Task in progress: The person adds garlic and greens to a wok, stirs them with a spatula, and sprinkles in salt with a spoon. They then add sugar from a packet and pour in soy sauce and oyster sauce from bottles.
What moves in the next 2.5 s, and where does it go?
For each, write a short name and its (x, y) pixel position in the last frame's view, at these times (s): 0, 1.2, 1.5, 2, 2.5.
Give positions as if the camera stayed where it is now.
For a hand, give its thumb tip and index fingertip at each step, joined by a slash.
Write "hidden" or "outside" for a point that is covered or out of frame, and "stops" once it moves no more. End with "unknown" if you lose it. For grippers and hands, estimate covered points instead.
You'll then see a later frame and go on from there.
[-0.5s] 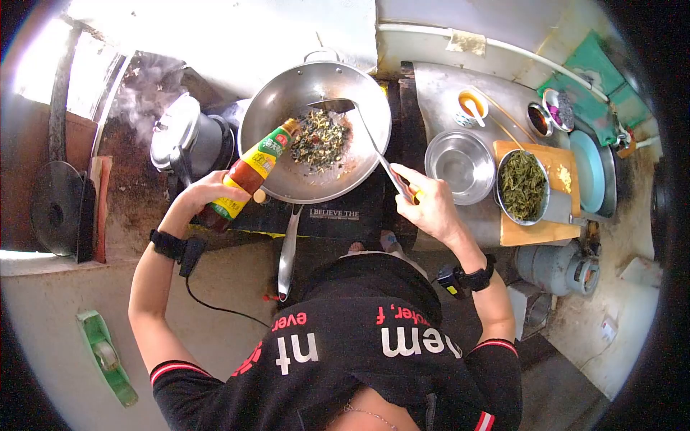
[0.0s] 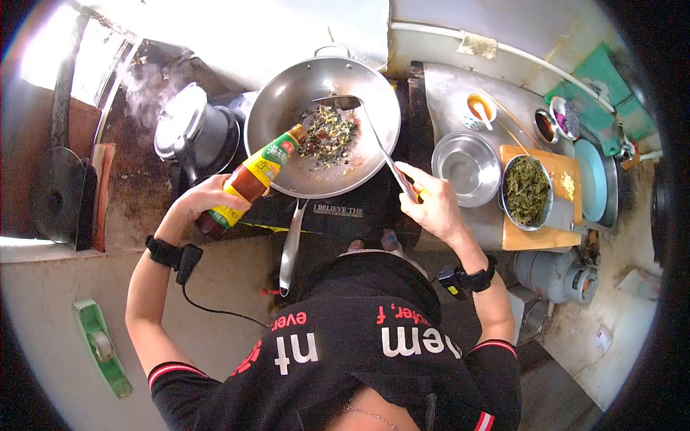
oyster sauce bottle with yellow and green label: (251, 181) (254, 163) (268, 156) (256, 162) (247, 169)
left hand: (247, 208)/(252, 190) (254, 187)/(256, 172) (265, 184)/(266, 170) (255, 188)/(259, 173) (246, 194)/(250, 179)

